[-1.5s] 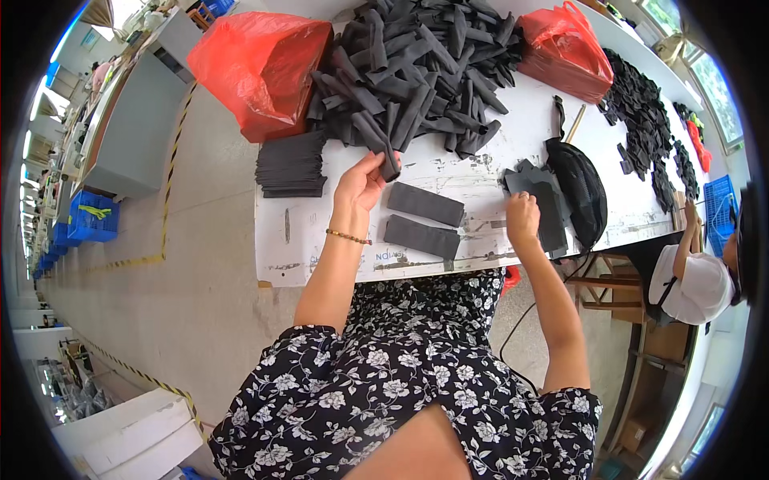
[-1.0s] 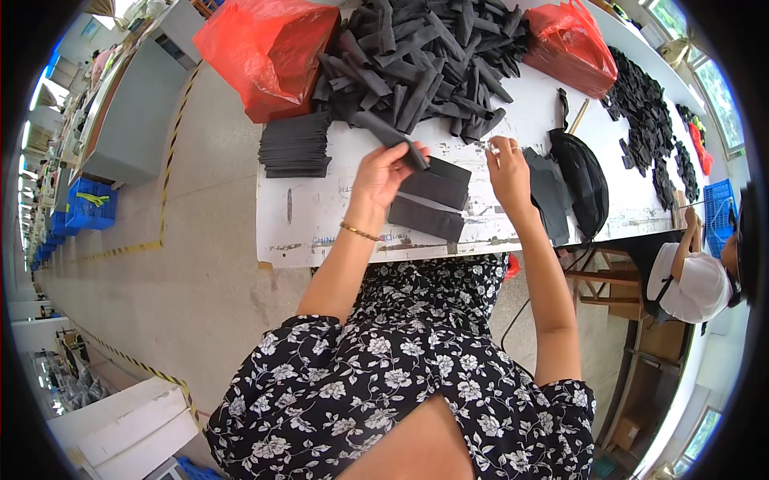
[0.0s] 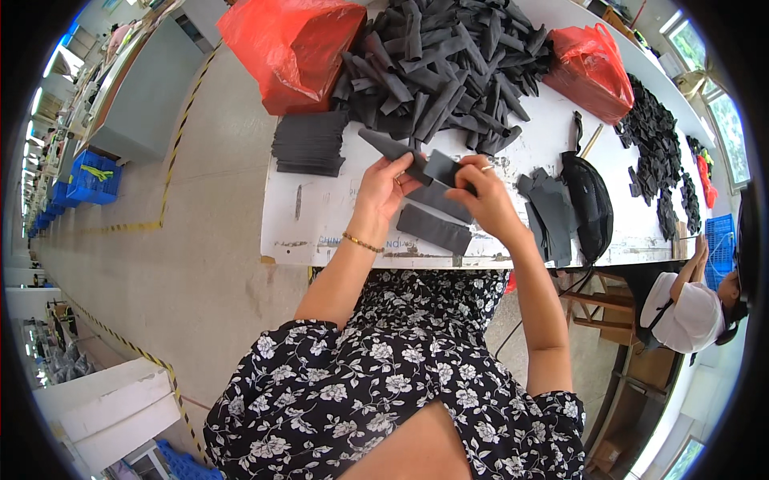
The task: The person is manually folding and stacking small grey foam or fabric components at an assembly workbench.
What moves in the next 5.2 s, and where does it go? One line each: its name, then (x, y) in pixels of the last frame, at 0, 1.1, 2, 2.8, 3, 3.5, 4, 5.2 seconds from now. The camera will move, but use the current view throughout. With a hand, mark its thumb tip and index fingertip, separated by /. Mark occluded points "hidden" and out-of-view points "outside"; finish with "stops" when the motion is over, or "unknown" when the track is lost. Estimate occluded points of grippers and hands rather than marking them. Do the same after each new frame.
grey fabric sleeve: (394, 152) (389, 153) (399, 158) (398, 156) (401, 157) (403, 163) (415, 181) (423, 188)
left hand: (407, 154)/(411, 151) (424, 149)/(425, 130) (407, 143)/(426, 138) (412, 146)/(435, 145) (408, 144)/(432, 141) (401, 147)/(421, 131) (380, 158)/(383, 152) (384, 173)/(387, 180)
right hand: (451, 192)/(464, 183) (439, 196)/(448, 155) (447, 193)/(451, 189) unknown

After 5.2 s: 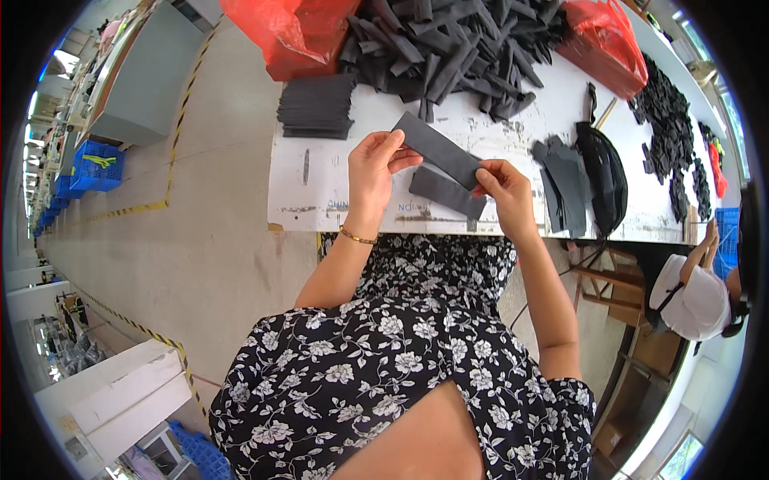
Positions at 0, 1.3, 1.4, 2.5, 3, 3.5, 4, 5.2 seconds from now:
grey fabric sleeve: (437, 151) (457, 164) stops
grey fabric sleeve: hidden (405, 103) (406, 106) (417, 115) (412, 106) (410, 109) (406, 116) (413, 120)
flat black insert strip: hidden (571, 181) (573, 177) (480, 144) (482, 138) (492, 145) (462, 162) hidden
left hand: (397, 134)/(400, 142) (404, 104)/(403, 103) (403, 105)/(402, 104) (423, 108)/(428, 110) (421, 102)/(425, 100) (431, 108)/(432, 102) (446, 119)/(465, 122) (420, 104)/(444, 103)
right hand: (482, 173)/(479, 166) (568, 186)/(568, 178) (572, 182)/(572, 172) (486, 156)/(486, 140) (488, 147)/(489, 135) (473, 152)/(474, 126) (454, 168)/(462, 146) (469, 154)/(471, 149)

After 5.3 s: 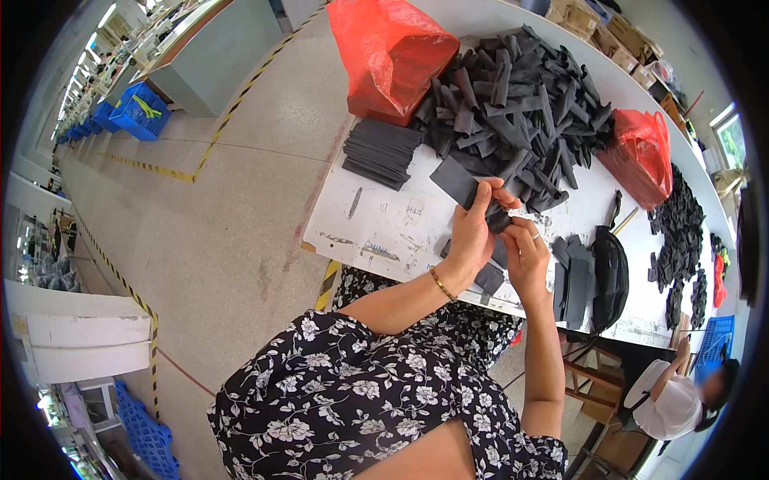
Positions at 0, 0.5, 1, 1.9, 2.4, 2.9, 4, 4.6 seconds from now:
grey fabric sleeve: (470, 194) (469, 181) (481, 214) (497, 247) stops
grey fabric sleeve: (514, 167) (514, 167) (514, 167) (514, 167) (500, 173) (476, 183) (493, 198) (496, 188)
flat black insert strip: hidden hidden hidden (577, 278) (569, 275) (506, 241) (530, 237) (531, 236)
left hand: (480, 182)/(499, 185) (472, 164)/(495, 162) (447, 181)/(456, 179) (498, 178)/(493, 174) (497, 176)/(493, 174) (471, 180)/(476, 180) (498, 193)/(504, 188) (510, 198)/(516, 176)
right hand: (505, 236)/(508, 231) (533, 216)/(523, 213) (514, 234)/(522, 235) (567, 282)/(581, 282) (563, 272)/(573, 260) (497, 254)/(513, 237) (530, 249)/(536, 236) (517, 243)/(542, 214)

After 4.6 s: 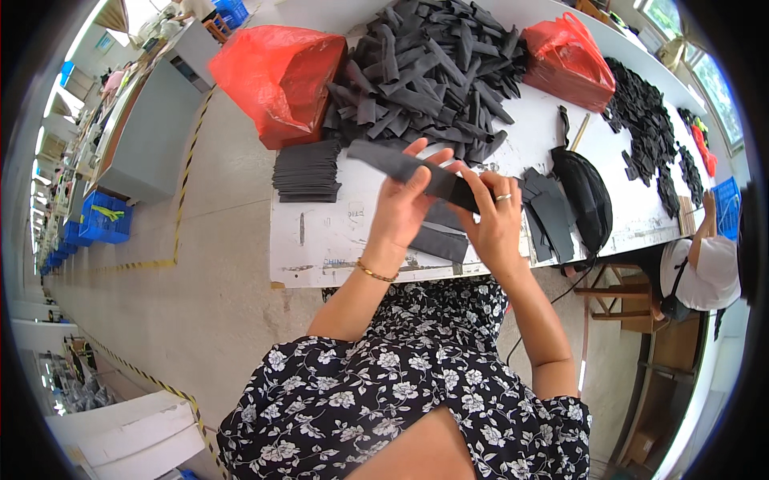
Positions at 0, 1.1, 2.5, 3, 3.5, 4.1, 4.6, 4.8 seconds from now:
grey fabric sleeve: (400, 166) (393, 176) (392, 184) (391, 182) (386, 185) (389, 188) (442, 198) (438, 212)
flat black insert strip: (466, 194) (453, 217) hidden hidden hidden hidden hidden hidden
left hand: (425, 167)/(427, 143) (413, 166)/(430, 168) (397, 163)/(416, 159) (401, 165)/(419, 162) (390, 166)/(411, 159) (350, 171)/(361, 159) (338, 161)/(347, 160) (347, 141)/(350, 144)
right hand: (458, 206)/(466, 169) (452, 222)/(453, 208) (445, 211)/(445, 207) (447, 208)/(447, 203) (438, 211)/(442, 202) (438, 197)/(441, 189) (480, 202)/(478, 204) (480, 209)/(487, 205)

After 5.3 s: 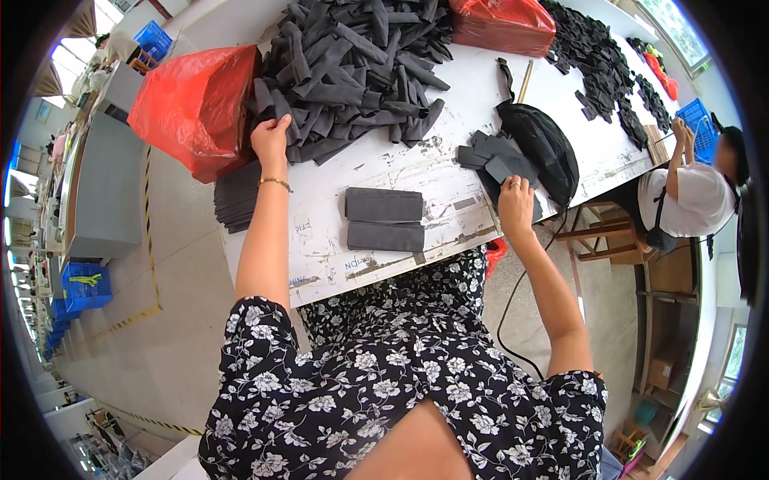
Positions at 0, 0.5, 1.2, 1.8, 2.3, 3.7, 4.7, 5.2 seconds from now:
grey fabric sleeve: (284, 115) (321, 151) (325, 161) (327, 161) (327, 168) (329, 169) (302, 190) (320, 192)
flat black insert strip: (506, 178) (453, 180) (407, 180) (393, 181) (390, 173) (395, 173) (381, 204) hidden
left hand: (287, 114)/(280, 122) (322, 151)/(332, 142) (328, 159)/(338, 149) (330, 158)/(341, 148) (341, 166)/(345, 154) (341, 166)/(347, 151) (342, 170)/(360, 163) (322, 165)/(341, 150)
right hand: (505, 189)/(510, 184) (460, 170)/(465, 143) (400, 200)/(407, 161) (401, 196)/(396, 174) (408, 178)/(404, 169) (416, 177)/(407, 166) (381, 209)/(383, 190) (394, 202)/(393, 194)

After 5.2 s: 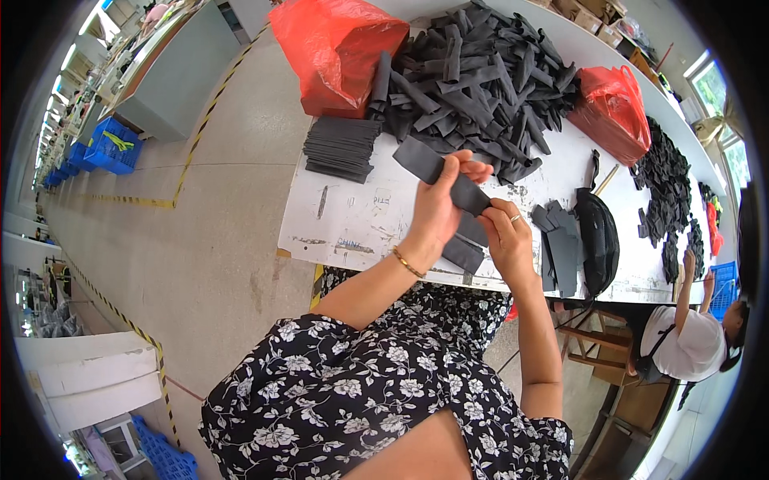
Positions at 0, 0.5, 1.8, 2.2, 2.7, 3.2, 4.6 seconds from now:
grey fabric sleeve: (442, 176) (436, 178) (464, 217) stops
grey fabric sleeve: (415, 92) (415, 92) (415, 92) (415, 92) (431, 92) (470, 153) (448, 171)
flat black insert strip: hidden hidden hidden hidden (560, 256) (560, 256) (484, 202)
left hand: (449, 156)/(466, 154) (453, 166)/(471, 165) (373, 135)/(384, 137) (387, 88)/(380, 101) (420, 87)/(417, 105) (452, 163)/(454, 151) (441, 172)/(450, 170)
right hand: (482, 220)/(487, 212) (481, 212)/(483, 207) (498, 218)/(497, 221) (549, 253)/(557, 251) (549, 268)/(552, 265) (491, 196)/(485, 170) (499, 215)/(499, 200)

